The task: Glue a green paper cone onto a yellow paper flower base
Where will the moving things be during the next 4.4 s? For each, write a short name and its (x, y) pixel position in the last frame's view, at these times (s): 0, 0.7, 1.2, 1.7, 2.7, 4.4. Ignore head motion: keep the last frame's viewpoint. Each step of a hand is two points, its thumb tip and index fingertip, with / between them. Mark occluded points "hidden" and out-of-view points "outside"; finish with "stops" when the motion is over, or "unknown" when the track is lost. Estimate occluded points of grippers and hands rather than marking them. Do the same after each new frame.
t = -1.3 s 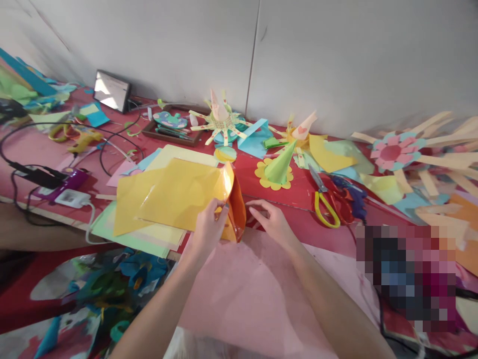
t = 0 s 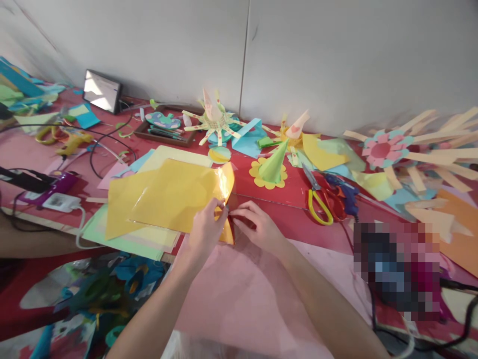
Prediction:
clear plastic pack of yellow and orange paper: (181, 196) (181, 197) (181, 197) (183, 196) (187, 198) (207, 187)
left hand: (224, 208)/(224, 210) (217, 209)/(216, 204) (221, 207)/(217, 202) (223, 207)/(220, 204) (235, 219)/(242, 215) (149, 192)/(151, 192)
right hand: (235, 220)/(228, 215) (235, 220)/(227, 218) (236, 217)/(230, 212) (238, 217)/(236, 211) (236, 212)/(241, 216) (268, 191)/(269, 194)

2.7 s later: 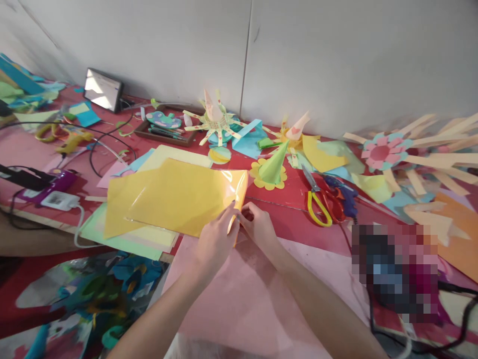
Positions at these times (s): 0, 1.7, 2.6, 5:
clear plastic pack of yellow and orange paper: (187, 197) (207, 187) (213, 195) (200, 192)
left hand: (234, 219)/(241, 215) (148, 192)/(151, 191) (150, 198)/(152, 193) (134, 186)/(128, 176)
right hand: (235, 212)/(240, 217) (268, 192)/(269, 195) (266, 194)/(264, 198) (266, 204)/(259, 206)

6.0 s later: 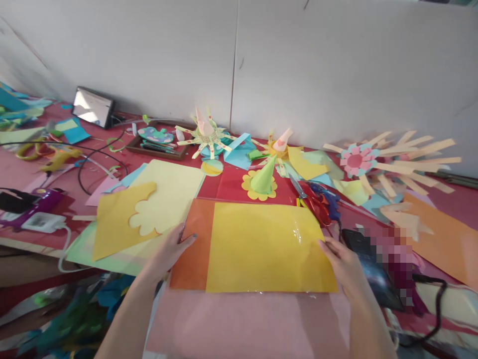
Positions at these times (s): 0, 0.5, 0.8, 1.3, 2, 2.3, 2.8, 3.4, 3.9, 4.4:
clear plastic pack of yellow and orange paper: (252, 246) (255, 242) (254, 243) (242, 241) (247, 241) stops
left hand: (199, 232)/(196, 235) (199, 229)/(196, 217) (202, 235)/(202, 216) (268, 278)/(275, 254) (287, 256)/(291, 242) (289, 256)/(292, 243) (295, 262)/(299, 256) (296, 251)/(285, 264) (299, 253)/(285, 265) (295, 254)/(283, 266)
right hand: (317, 242)/(315, 242) (360, 233)/(361, 237) (356, 233)/(353, 234) (294, 255)/(288, 244) (309, 265)/(298, 247) (317, 272)/(306, 252) unknown

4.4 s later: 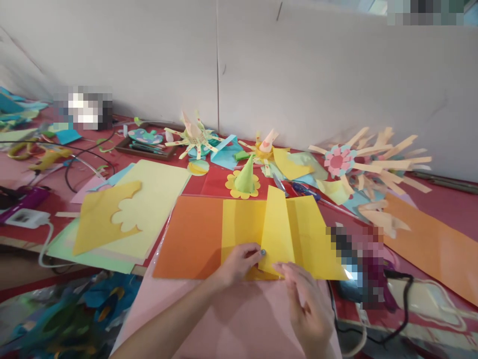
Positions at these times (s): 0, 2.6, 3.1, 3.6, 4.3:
clear plastic pack of yellow and orange paper: (222, 238) (212, 252) (197, 271) (190, 273) (188, 269)
bright yellow paper sheet: (288, 237) hidden (332, 216) (297, 203) (297, 203)
left hand: (267, 250)/(257, 262) (163, 230)/(165, 235) (145, 239)/(144, 247) (139, 241)/(141, 246) (135, 235)/(137, 240)

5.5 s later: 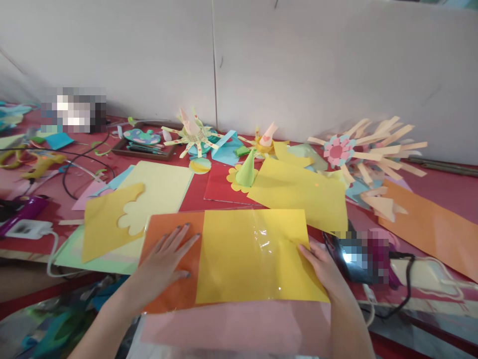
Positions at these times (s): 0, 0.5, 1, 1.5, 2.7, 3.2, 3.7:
clear plastic pack of yellow and orange paper: (224, 257) (224, 257) (225, 256) (224, 256) (219, 255) (217, 255) (212, 258)
left hand: (182, 262)/(198, 236) (220, 275)/(234, 252) (262, 295)/(263, 260) (261, 298)/(268, 269) (247, 296)/(252, 298) (246, 301)/(254, 297) (250, 306)/(260, 307)
right hand: (297, 244)/(291, 242) (298, 246)/(293, 245) (300, 246)/(294, 241) (301, 246)/(294, 241) (295, 245)/(290, 239) (293, 248)/(288, 241) (286, 251)/(282, 248)

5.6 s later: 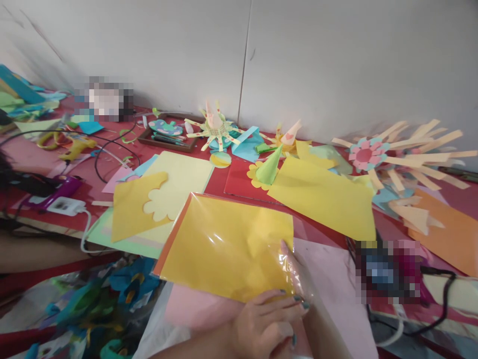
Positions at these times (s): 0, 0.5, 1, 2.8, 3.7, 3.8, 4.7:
clear plastic pack of yellow and orange paper: (230, 247) (227, 250) (235, 251) (155, 200) stops
bright yellow paper sheet: (325, 195) (325, 195) (325, 195) (325, 195) (332, 186) (333, 185) (264, 191)
left hand: (292, 341)/(296, 346) (301, 347)/(292, 340) (278, 327)/(285, 316) (204, 210)/(203, 189) unknown

